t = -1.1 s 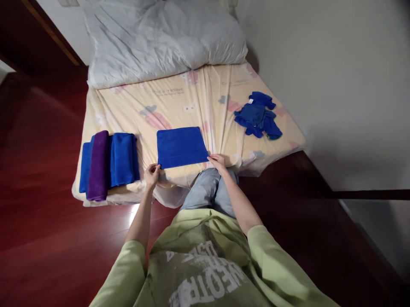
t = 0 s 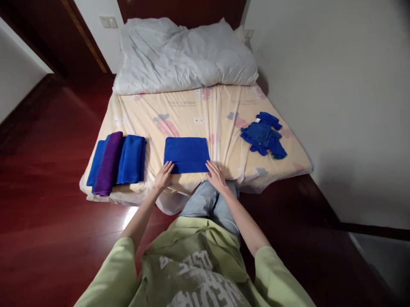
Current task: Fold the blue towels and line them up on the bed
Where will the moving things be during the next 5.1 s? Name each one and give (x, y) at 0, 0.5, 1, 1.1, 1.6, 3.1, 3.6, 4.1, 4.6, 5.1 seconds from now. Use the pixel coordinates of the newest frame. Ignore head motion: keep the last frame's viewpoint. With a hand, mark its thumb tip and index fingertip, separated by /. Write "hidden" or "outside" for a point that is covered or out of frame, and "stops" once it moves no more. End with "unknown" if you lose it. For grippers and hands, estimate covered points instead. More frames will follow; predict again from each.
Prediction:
small blue towel: (186, 155) (187, 155) (187, 165) (187, 165) (188, 165) (187, 162) (187, 162) (186, 161) (186, 161) (187, 167)
left hand: (170, 176)/(174, 165) (168, 172)/(174, 163) (164, 185)/(172, 175) (165, 184)/(171, 175) (164, 177)/(168, 174) (163, 170)/(162, 173) (163, 170)/(160, 168) (170, 177)/(171, 166) (166, 174)/(168, 164) (159, 181)/(168, 172)
right hand: (208, 173)/(205, 164) (208, 171)/(202, 164) (211, 183)/(203, 173) (211, 183)/(203, 173) (211, 178)/(206, 171) unknown

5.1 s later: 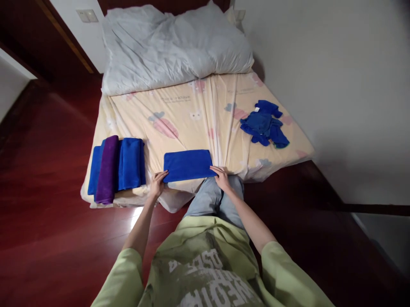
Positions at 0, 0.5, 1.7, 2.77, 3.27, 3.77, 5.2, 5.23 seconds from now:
left hand: (161, 183)/(169, 173) (163, 183)/(169, 171) (165, 171)/(164, 175) (165, 174)/(161, 171) (165, 174)/(161, 172) (169, 179)/(170, 170) unknown
right hand: (217, 176)/(208, 167) (214, 174)/(208, 168) (212, 166)/(213, 168) (210, 166)/(213, 165) (210, 168)/(209, 162) (209, 173)/(204, 164) (204, 156)/(207, 160) (204, 156)/(207, 160)

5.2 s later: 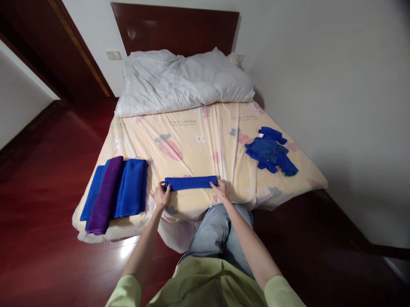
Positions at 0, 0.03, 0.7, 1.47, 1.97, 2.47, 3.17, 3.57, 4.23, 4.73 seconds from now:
small blue towel: (191, 182) (191, 182) (192, 182) (165, 183) (153, 186) (151, 188) (154, 182) stops
long blue towel: (265, 150) (265, 150) (265, 150) (265, 150) (265, 150) (265, 150) (265, 150) (265, 150) (262, 145) (238, 166)
right hand: (210, 181)/(214, 185) (210, 181)/(213, 185) (207, 181)/(208, 190) (168, 163)/(174, 166) (150, 166)/(153, 167) (151, 175)/(155, 168) (212, 226)/(205, 218) (220, 213)/(215, 213) (264, 157)/(261, 154) (218, 202)/(215, 200)

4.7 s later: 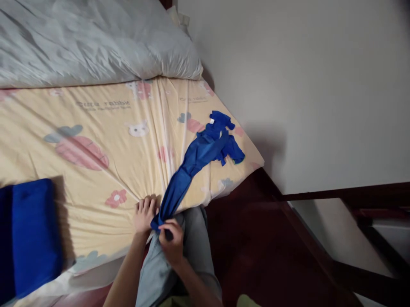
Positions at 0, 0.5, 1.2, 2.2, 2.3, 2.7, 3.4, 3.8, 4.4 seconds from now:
long blue towel: (188, 169) (179, 183) (184, 193) (191, 218) (190, 216) (181, 230) (152, 300) (175, 267) (165, 246)
left hand: (156, 206)/(155, 200) (157, 206)/(156, 202) (178, 229)/(181, 212) outside outside outside outside unknown
right hand: (164, 228)/(160, 227) (166, 240)/(160, 240) (141, 290)/(144, 296) (191, 255)/(182, 244) (186, 256)/(175, 243) (188, 221)/(179, 217) (225, 226)/(226, 228) (254, 236)/(260, 230) (279, 207)/(268, 201)

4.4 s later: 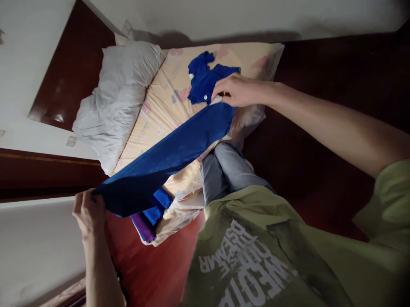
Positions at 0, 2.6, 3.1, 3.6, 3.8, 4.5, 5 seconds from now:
long blue towel: (168, 159) (191, 166) (152, 129) (182, 154) (186, 155) stops
left hand: (96, 195)/(98, 188) (126, 218)/(126, 214) (98, 187)/(99, 186) (172, 202)/(176, 201) (174, 205)/(178, 204) (181, 194)/(184, 195) (190, 162)/(185, 156)
right hand: (216, 99)/(210, 102) (259, 54)/(267, 49) unknown

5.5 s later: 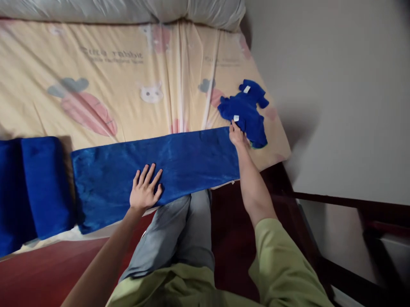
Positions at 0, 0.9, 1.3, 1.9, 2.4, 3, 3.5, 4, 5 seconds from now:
long blue towel: (160, 171) (169, 171) (170, 170) (178, 167) (176, 168) (171, 159) stops
left hand: (160, 186)/(163, 170) (161, 186)/(163, 171) (161, 186)/(163, 171) (104, 158)/(107, 152) (92, 150)/(81, 149) (86, 139)/(78, 132) (113, 180)/(102, 165) (168, 242)/(170, 221) (178, 226)/(174, 207)
right hand: (230, 123)/(232, 121) (214, 141)/(219, 132) (219, 152)/(223, 143) (228, 134)/(230, 131) (225, 130)/(229, 127) (228, 121)/(231, 119) (232, 148)/(234, 140) (191, 229)/(187, 223) (180, 202)/(180, 200)

